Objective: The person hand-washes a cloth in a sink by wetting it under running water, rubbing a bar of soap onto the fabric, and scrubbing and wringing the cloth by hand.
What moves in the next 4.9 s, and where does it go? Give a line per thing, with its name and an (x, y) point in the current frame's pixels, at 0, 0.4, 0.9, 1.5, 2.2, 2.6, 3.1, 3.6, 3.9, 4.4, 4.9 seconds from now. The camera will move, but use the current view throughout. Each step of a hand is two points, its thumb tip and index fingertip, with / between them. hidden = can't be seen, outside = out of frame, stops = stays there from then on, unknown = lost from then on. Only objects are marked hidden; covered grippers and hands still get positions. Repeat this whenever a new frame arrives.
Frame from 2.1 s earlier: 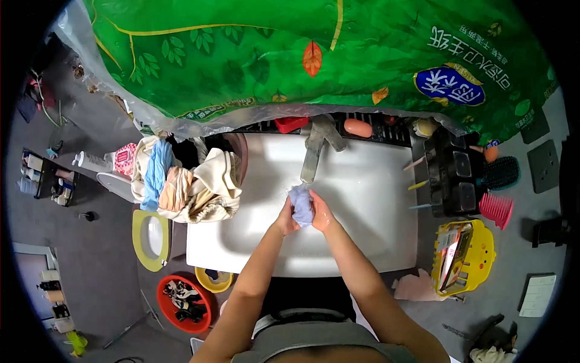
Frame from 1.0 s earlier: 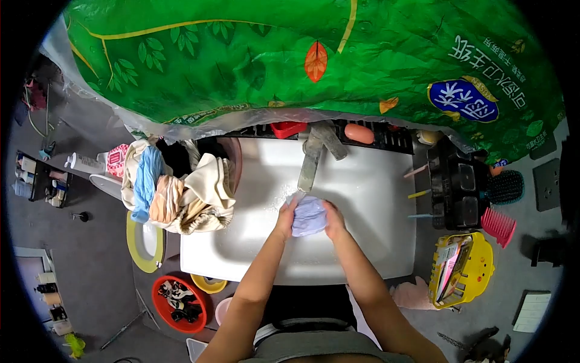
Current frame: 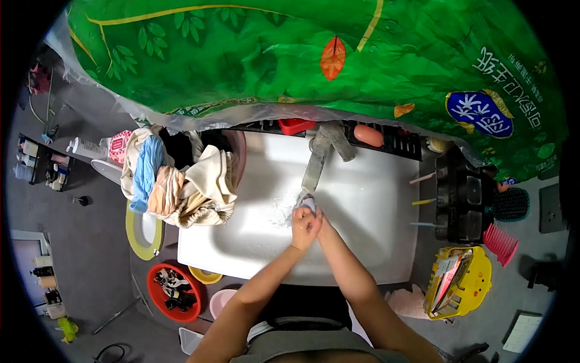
small lavender cloth: (308, 206) (306, 210) (303, 212) (303, 217) (307, 210) (305, 207) (307, 218) (297, 211) (282, 214) (300, 209) (299, 215)
left hand: (316, 217)/(310, 219) (310, 210)/(307, 209) (294, 195)/(299, 197) (306, 201)/(300, 208) (289, 207)/(294, 196) (309, 233)/(317, 228) (294, 203)/(298, 209) (272, 199)/(282, 197) (260, 206)/(269, 201) (287, 199)/(293, 204) (284, 190)/(290, 200)
right hand: (307, 202)/(298, 204) (306, 197)/(296, 203) (316, 199)/(304, 200) (303, 199)/(295, 203) (331, 200)/(330, 202) (314, 202)/(303, 202) (322, 198)/(296, 200) (319, 204)/(313, 203) (312, 196)/(308, 197) (318, 198)/(309, 196) (307, 203)/(295, 205)

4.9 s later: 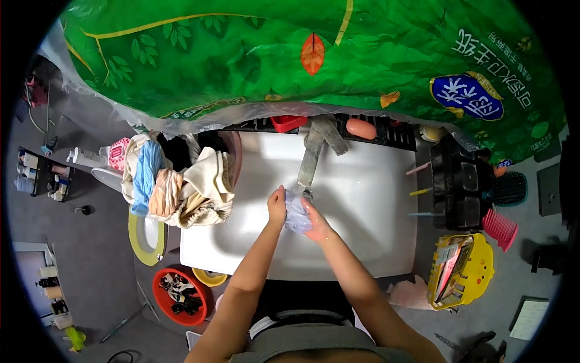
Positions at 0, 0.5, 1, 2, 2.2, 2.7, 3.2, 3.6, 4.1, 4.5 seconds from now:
small lavender cloth: (297, 211) (305, 202) (304, 207) (301, 214) (302, 210) (307, 213) (310, 211) (303, 205) (302, 206) (325, 209)
left hand: (281, 188)/(288, 197) (302, 197)/(306, 192) (310, 205)/(309, 203) (298, 205)/(298, 198) (292, 204)/(292, 199) (284, 200)/(279, 198) (282, 192)/(277, 183) (275, 201)/(269, 193) (273, 222)/(270, 214) (297, 186)/(313, 192)
right hand: (303, 198)/(292, 201) (319, 191)/(305, 196) (308, 190)/(298, 193) (312, 200)/(305, 204) (315, 203)/(313, 202) (328, 197)/(324, 192) (337, 200)/(334, 192) (327, 188)/(340, 176) (321, 183)/(299, 186) (345, 184)/(322, 185)

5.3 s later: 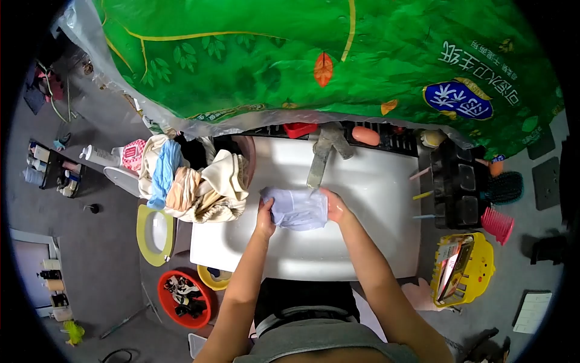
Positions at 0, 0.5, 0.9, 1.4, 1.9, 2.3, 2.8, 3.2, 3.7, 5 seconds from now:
small lavender cloth: (297, 208) (303, 202) (308, 203) (313, 204) (309, 208) (307, 202) (317, 212) (305, 214) (313, 203) (309, 200)
left hand: (273, 199)/(272, 191) (323, 216)/(322, 207) (287, 199)/(292, 201) (330, 207)/(325, 206) (305, 191)/(301, 194) (317, 225)/(311, 211) (307, 195)/(307, 193) (302, 193)/(299, 201) (298, 198)/(296, 186) (295, 191)/(313, 188)

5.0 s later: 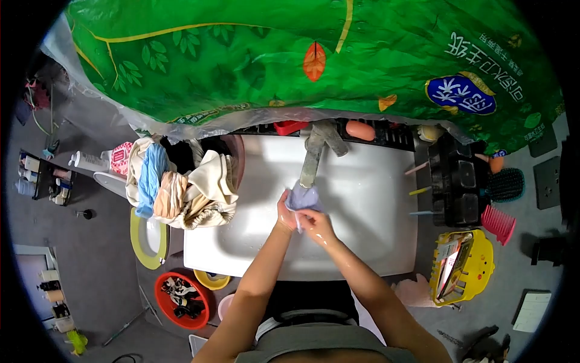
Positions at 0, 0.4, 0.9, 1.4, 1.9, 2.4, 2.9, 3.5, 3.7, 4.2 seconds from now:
small lavender cloth: (303, 200) (301, 201) (302, 208) (303, 201) (303, 206) (314, 203) (309, 217) (304, 234) (302, 239) (306, 239)
left hand: (288, 190)/(306, 186) (308, 219)/(308, 209) (280, 197)/(294, 206) (299, 195)/(299, 195) (294, 191)/(306, 191) (302, 188)/(308, 188) (298, 200)/(306, 202) (307, 222)/(319, 231) (315, 244)/(316, 239) (301, 235)/(305, 228)
right hand: (301, 215)/(299, 211) (311, 189)/(298, 199) (305, 198)/(297, 199) (316, 202)/(309, 208) (311, 201)/(311, 192) (346, 166)/(346, 150) (309, 226)/(315, 205) (312, 226)/(306, 220) (314, 225)/(310, 219) (297, 247)/(301, 245)

